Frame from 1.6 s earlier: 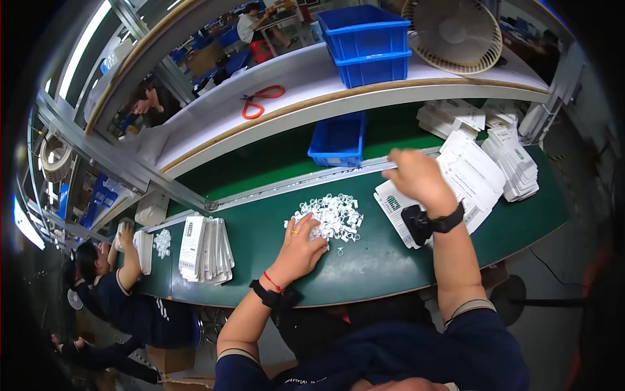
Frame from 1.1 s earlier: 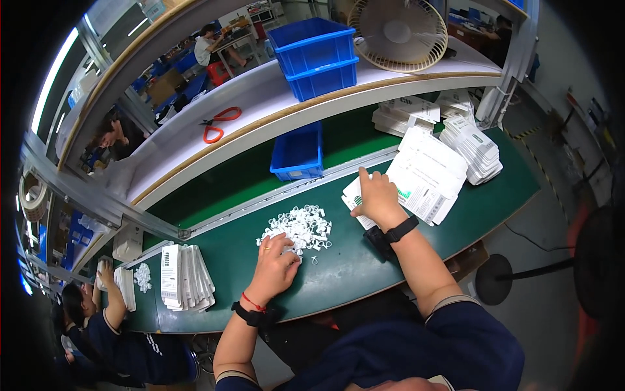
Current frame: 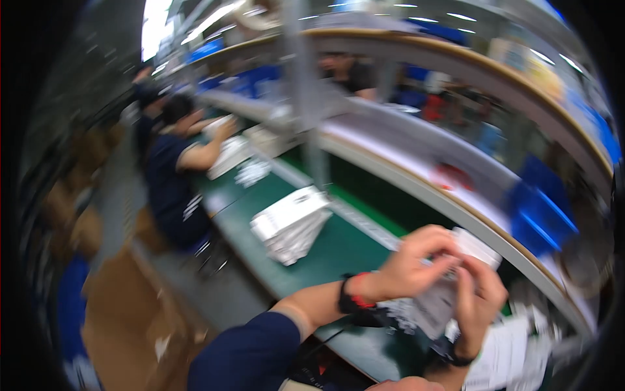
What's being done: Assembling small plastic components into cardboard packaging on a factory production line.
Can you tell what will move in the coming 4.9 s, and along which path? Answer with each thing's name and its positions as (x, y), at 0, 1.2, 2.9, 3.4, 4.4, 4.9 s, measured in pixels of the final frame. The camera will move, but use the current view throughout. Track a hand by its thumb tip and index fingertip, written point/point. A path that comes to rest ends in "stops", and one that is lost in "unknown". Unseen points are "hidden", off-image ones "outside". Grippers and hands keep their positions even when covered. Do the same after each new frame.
white cardboard battery box: (447, 283) (445, 287) (439, 279) (443, 279) (436, 278) (433, 284)
left hand: (450, 261)/(456, 254) (457, 266)/(458, 259) (472, 266)/(464, 256) (468, 266)/(458, 258) (440, 252)/(438, 249) (439, 255)/(438, 253)
right hand: (462, 272)/(464, 259) (470, 263)/(471, 251) (469, 258)/(467, 249) (472, 261)/(472, 253) (448, 268)/(453, 255) (443, 271)/(449, 249)

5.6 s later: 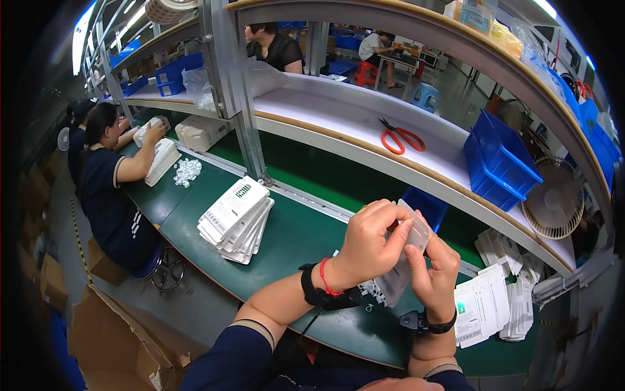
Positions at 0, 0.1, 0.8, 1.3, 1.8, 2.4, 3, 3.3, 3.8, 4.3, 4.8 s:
white cardboard battery box: (402, 256) (406, 226) (426, 257) (429, 263) (425, 264) (417, 258) (410, 257) (406, 257) (407, 261) (407, 260) (431, 261)
left hand: (404, 222)/(404, 221) (404, 223)/(402, 222) (427, 264)/(426, 243) (249, 330)/(249, 334) outside outside outside outside outside outside (215, 366)/(203, 355)
right hand: (410, 247)/(415, 217) (414, 249)/(415, 221) (435, 251)/(444, 247) (473, 237)/(475, 229) (467, 239)/(467, 230) (451, 237)/(453, 232) (443, 235)/(443, 233) (434, 241)/(438, 241) (434, 244)/(436, 246) (435, 248)/(434, 247) (454, 256)/(457, 255)

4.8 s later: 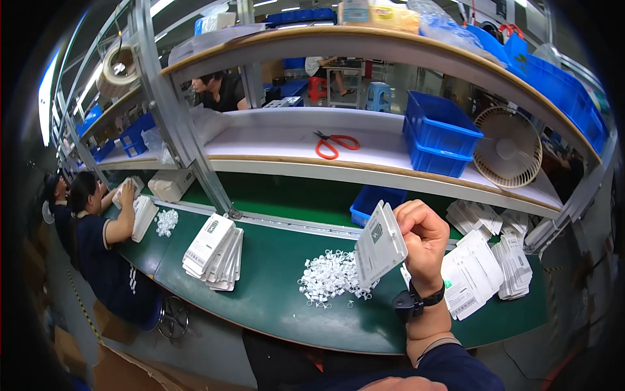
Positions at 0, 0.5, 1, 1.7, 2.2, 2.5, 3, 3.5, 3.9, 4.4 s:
white cardboard battery box: (379, 245) (372, 246) (352, 262) (320, 244) (311, 256) (322, 264) (326, 263) (354, 242) (334, 254) (338, 235)
small white plastic hang hook: hidden hidden (376, 238) (325, 207) (320, 224) (316, 234) (320, 236) (354, 203) (326, 225) (335, 206)
left hand: outside/(223, 390) (278, 296)/(283, 266) (345, 243)/(347, 221) (280, 245)/(304, 198) (268, 281)/(342, 211) (289, 304)/(349, 221) (286, 291)/(354, 232) (339, 248)/(347, 251) (318, 246)/(335, 230) (331, 239)/(315, 202)
right hand: (401, 235)/(402, 233) (399, 242)/(400, 240) (383, 233)/(389, 235) (338, 270)/(332, 266) (333, 284)/(335, 280) (338, 287)/(341, 274) (338, 284)/(339, 275) (358, 262)/(358, 261) (347, 275)/(352, 277) (335, 272)/(335, 269)

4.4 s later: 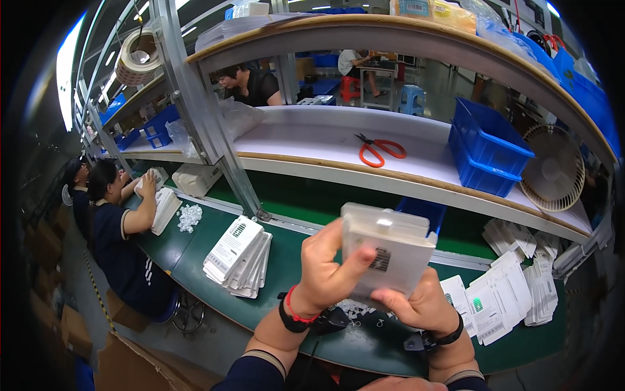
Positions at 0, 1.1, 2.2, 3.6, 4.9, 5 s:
white cardboard battery box: (385, 256) (410, 241) (381, 244) (405, 228) (230, 239) (230, 239)
small white plastic hang hook: (384, 224) hidden (428, 250) hidden hidden hidden
left hand: (379, 263)/(362, 217) (409, 270)/(406, 211) (402, 272)/(425, 227) (395, 260)/(377, 199) (317, 274)/(311, 246) (339, 283)/(341, 263)
right hand: (376, 296)/(375, 292) (454, 244)/(436, 202) (417, 253)/(423, 240) (430, 236)/(435, 200) (460, 250)/(466, 248) (464, 251)/(474, 253)

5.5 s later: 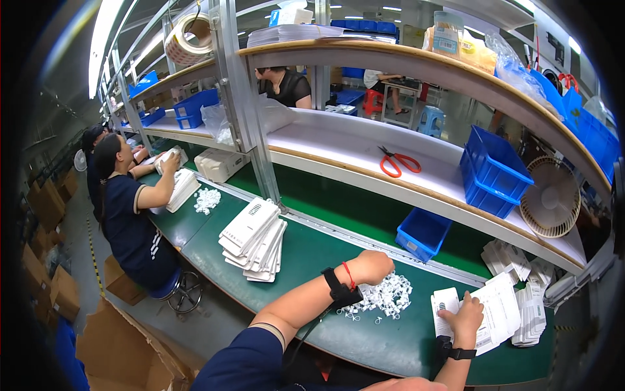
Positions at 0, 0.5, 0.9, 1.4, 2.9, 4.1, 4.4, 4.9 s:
white cardboard battery box: (445, 306) (441, 304) (442, 305) (447, 307) (464, 246) (419, 233) (409, 245) (410, 244)
small white plastic hang hook: hidden hidden (406, 260) (412, 258) hidden (404, 234) hidden hidden
left hand: (377, 274)/(383, 273) (380, 274)/(382, 274) (397, 269)/(396, 267) (400, 260)/(411, 257) (391, 249)/(403, 243) (400, 243)/(399, 238) (392, 231)/(391, 230) (395, 228)/(393, 226)
right hand: (444, 315)/(469, 296) (430, 318)/(459, 297) (431, 318)/(463, 292) (449, 306)/(471, 285) (440, 239)/(442, 235) (411, 248)/(412, 238) (403, 250)/(408, 232) (396, 254)/(404, 216)

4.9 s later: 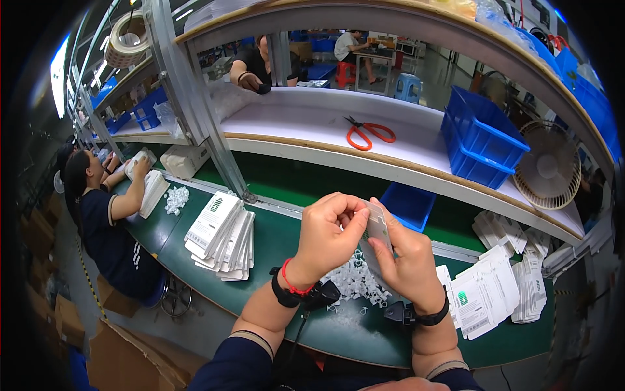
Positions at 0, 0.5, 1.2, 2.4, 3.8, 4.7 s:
white cardboard battery box: (377, 242) (382, 249) (390, 279) (344, 221) (343, 254) (360, 243)
small white plastic hang hook: hidden hidden hidden hidden (335, 226) (348, 211)
left hand: (367, 213)/(365, 211) (377, 236)/(376, 234) (393, 271)/(396, 212) (331, 206)/(321, 186) (297, 319)/(378, 205) (328, 262)/(378, 205)
right hand: (371, 242)/(376, 199) (392, 243)/(388, 231) (410, 253)/(412, 243) (376, 232)/(367, 238) (357, 280)/(351, 230) (374, 265)/(379, 269)

